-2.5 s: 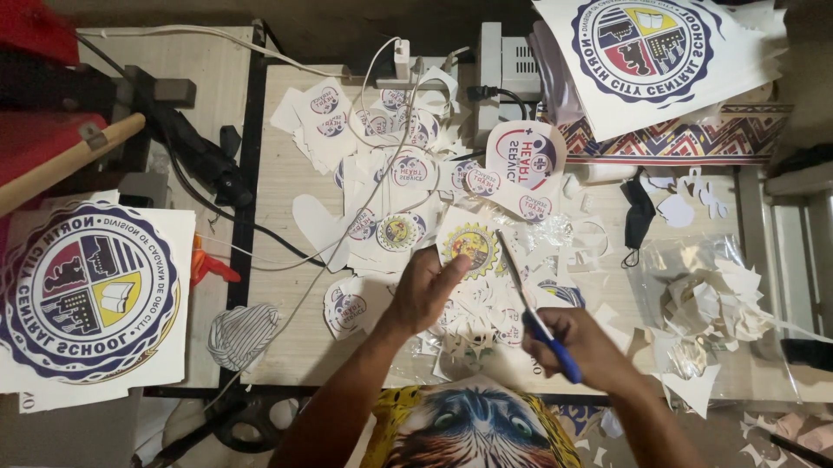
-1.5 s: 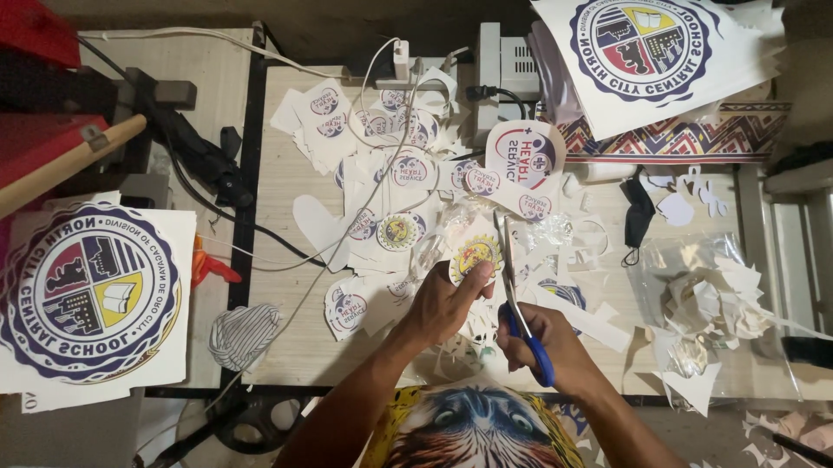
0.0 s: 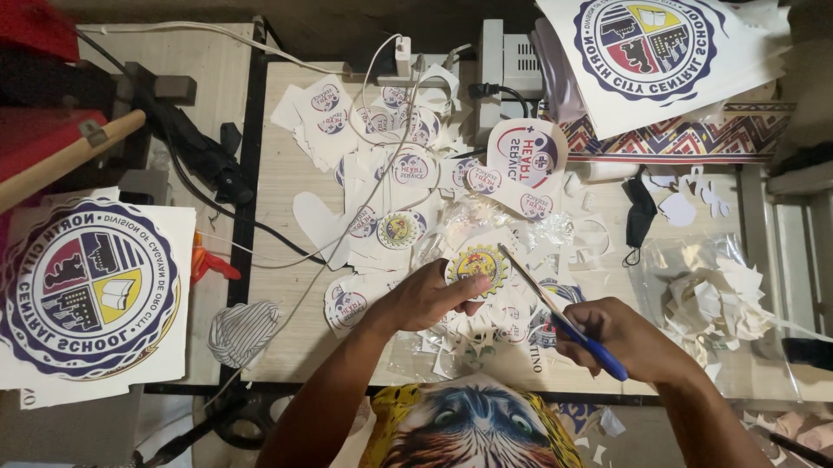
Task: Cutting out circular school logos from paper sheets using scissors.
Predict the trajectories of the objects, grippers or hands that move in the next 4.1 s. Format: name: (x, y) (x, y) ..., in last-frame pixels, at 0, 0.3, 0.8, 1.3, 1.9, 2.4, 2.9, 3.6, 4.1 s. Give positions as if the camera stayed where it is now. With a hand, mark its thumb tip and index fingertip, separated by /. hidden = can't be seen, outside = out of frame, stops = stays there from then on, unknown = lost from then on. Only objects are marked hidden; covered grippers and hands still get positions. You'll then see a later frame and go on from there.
blue-handled scissors: (556, 312) (552, 312) (519, 314) (521, 310) (532, 309) (548, 308) (560, 311) (563, 316) (570, 322)
yellow round paper logo: (476, 269) (475, 267) (483, 251) (483, 257) (480, 258) (479, 265) (479, 268) (478, 274) (481, 282)
left hand: (484, 280)/(474, 301) (483, 284)/(475, 296) (484, 259)/(486, 283) (490, 268)/(485, 297) (484, 272)/(480, 298) (481, 278)/(476, 301) (476, 283)/(469, 301) (477, 292)/(452, 317) (478, 299)/(449, 327)
right hand: (560, 341)/(565, 347) (560, 351)/(567, 353) (499, 348)/(505, 346) (510, 350)/(510, 343) (522, 346)/(526, 344) (544, 348)/(556, 349) (563, 347)/(580, 352) (562, 355)/(577, 355) (577, 353)/(586, 356)

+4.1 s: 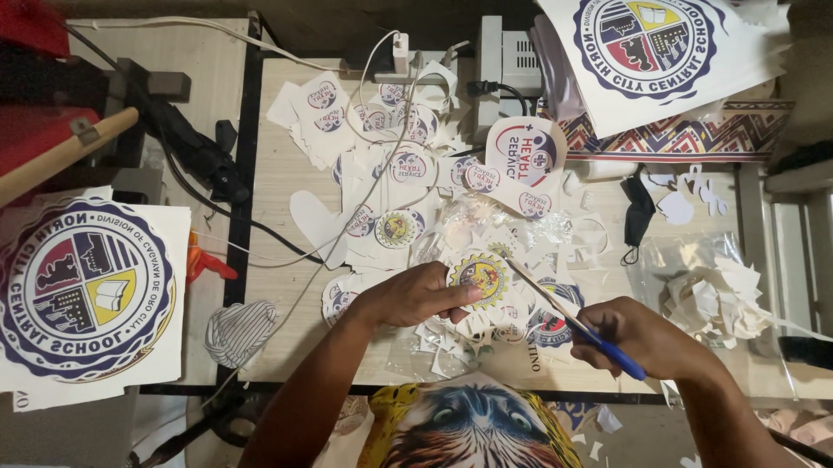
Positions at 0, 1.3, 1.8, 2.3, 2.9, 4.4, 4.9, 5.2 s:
blue-handled scissors: (569, 319) (549, 288) (525, 249) (516, 246) (515, 248) (539, 266) (487, 316) (488, 308)
yellow round paper logo: (480, 278) (379, 232) stops
yellow round paper logo: hidden hidden hidden hidden hidden (483, 292) (442, 246) (454, 250)
left hand: (477, 295)/(448, 324) (389, 237)/(372, 232) (386, 247)/(365, 244) (401, 278)/(393, 269) (464, 313)/(461, 308) (494, 310)/(502, 303) (453, 255)/(462, 265) (467, 261)/(472, 261)
right hand: (576, 350)/(585, 352) (528, 313)/(531, 311) (519, 277)/(535, 268) (518, 274)/(527, 262) (519, 274)/(529, 264) (514, 308)/(519, 294) (467, 357)/(474, 345) (468, 348)/(475, 340)

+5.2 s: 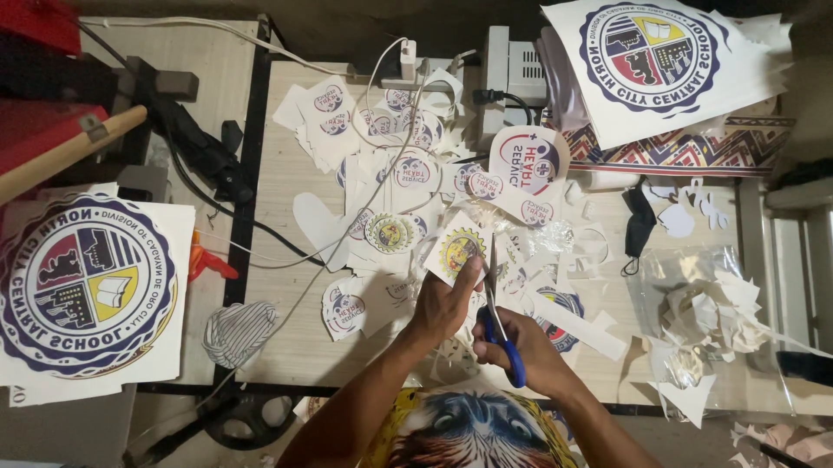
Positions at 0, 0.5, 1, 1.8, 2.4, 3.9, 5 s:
blue-handled scissors: (493, 309) (496, 311) (501, 311) (522, 311) (505, 311) (511, 306) (536, 306)
left hand: (474, 262)/(479, 262) (478, 262)/(480, 275) (477, 264)/(477, 280) (476, 265)/(474, 277) (495, 291)/(484, 272) (480, 286)/(483, 263) (466, 283)/(474, 271)
right hand: (472, 348)/(479, 341) (478, 343)/(482, 347) (486, 344)/(489, 346) (517, 346)/(519, 348) (493, 342)/(495, 345) (495, 335)/(501, 339) (531, 345)/(538, 346)

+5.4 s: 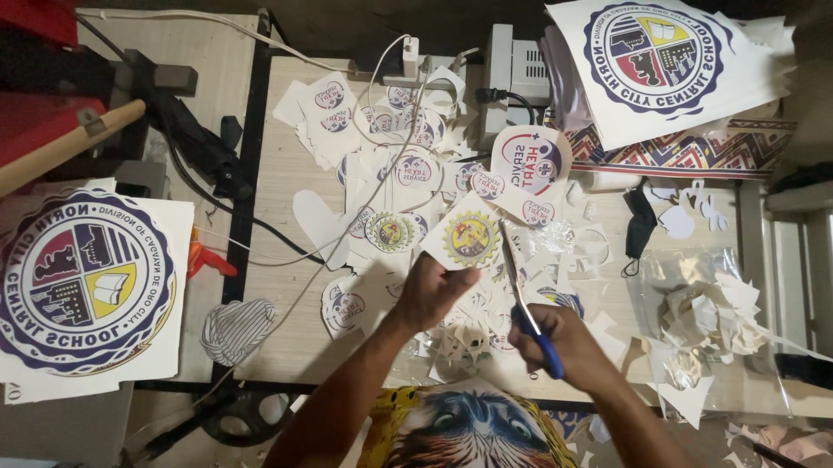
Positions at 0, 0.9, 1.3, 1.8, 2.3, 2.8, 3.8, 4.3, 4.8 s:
blue-handled scissors: (522, 304) (505, 305) (512, 305) (522, 305) (536, 306) (545, 307) (511, 303) (518, 304) (533, 306)
yellow round paper logo: (470, 238) (474, 250) stops
left hand: (475, 272)/(482, 254) (483, 260)/(487, 271) (481, 259)/(483, 280) (480, 260)/(480, 281) (479, 267)/(475, 290) (476, 273)/(470, 293) (485, 262)/(482, 291) (482, 264)/(477, 297) (480, 267)/(473, 295)
right hand: (509, 336)/(515, 341) (487, 336)/(489, 336) (495, 335)/(501, 337) (507, 335)/(515, 340) (529, 342)/(534, 343) (550, 351)/(552, 343) (489, 338)/(494, 331) (506, 340)/(510, 337) (521, 339)/(535, 345)

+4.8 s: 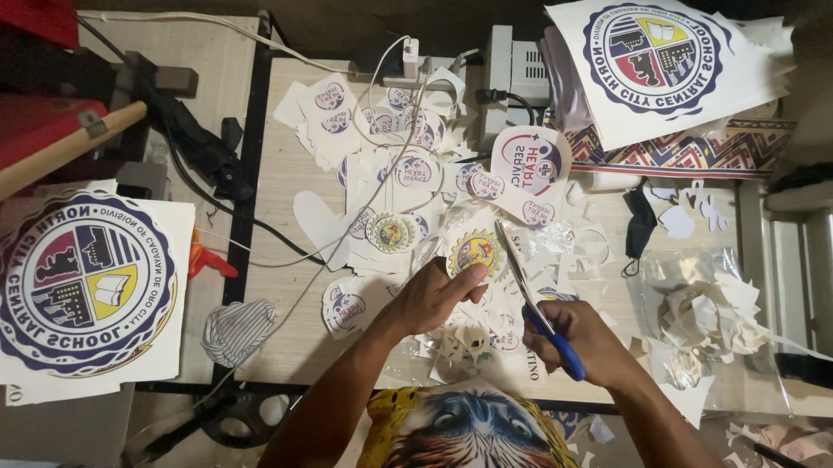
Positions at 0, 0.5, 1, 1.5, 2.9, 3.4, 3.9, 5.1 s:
blue-handled scissors: (534, 306) (545, 305) (555, 306) (506, 312) (524, 306) (536, 307) (533, 314) (512, 310)
yellow round paper logo: (476, 255) (474, 260) (473, 265) (460, 238) (476, 255) stops
left hand: (481, 266)/(473, 295) (477, 275)/(465, 299) (475, 279)/(468, 291) (473, 246)/(481, 266) (483, 261)/(476, 289) (479, 272)/(472, 291) (477, 271)/(475, 285) (485, 264)/(482, 291)
right hand: (522, 338)/(536, 344) (544, 343)/(554, 343) (558, 344)/(561, 339) (492, 345)/(494, 346) (510, 338)/(519, 342) (532, 347)/(538, 345) (527, 350)/(531, 350) (494, 342)/(500, 342)

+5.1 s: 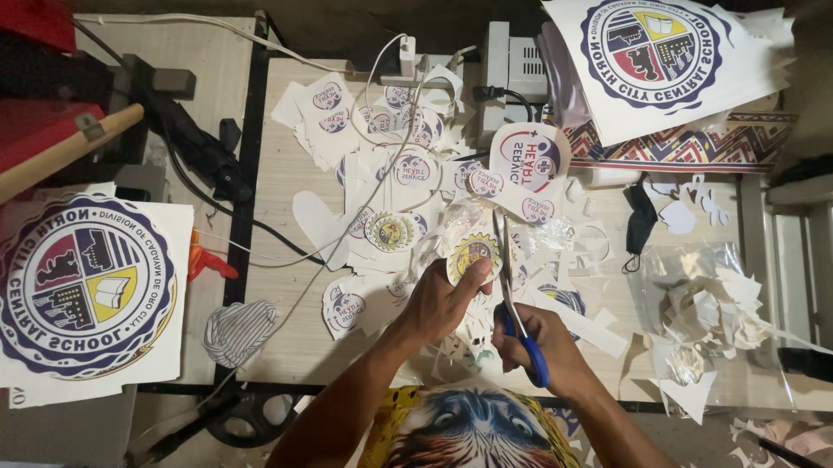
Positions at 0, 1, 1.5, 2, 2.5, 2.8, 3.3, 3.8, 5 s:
blue-handled scissors: (512, 307) (526, 311) (530, 315) (546, 285) (526, 288) (532, 293) (522, 298) (522, 293) (514, 292)
yellow round paper logo: (474, 259) (474, 263) (479, 265) (487, 310) (425, 268) (393, 232) (401, 231) (406, 223) hidden
stack of round logo cutouts: (393, 233) (393, 233) (393, 233) (393, 233) (393, 233) (393, 233) (393, 233) (409, 231) (471, 291)
left hand: (484, 261)/(481, 288) (485, 267)/(476, 292) (488, 272)/(481, 296) (501, 320)/(493, 329) (412, 265)/(411, 260) (388, 236)/(374, 223) (414, 248)/(391, 208) (404, 247)/(398, 208) (450, 283)/(447, 247)
right hand: (494, 339)/(500, 339) (518, 345)/(522, 347) (521, 348)/(525, 351) (513, 323)/(516, 312) (506, 313)/(517, 307) (521, 315)/(526, 310) (520, 320)/(535, 315) (527, 319)/(534, 307) (499, 317)/(519, 270)

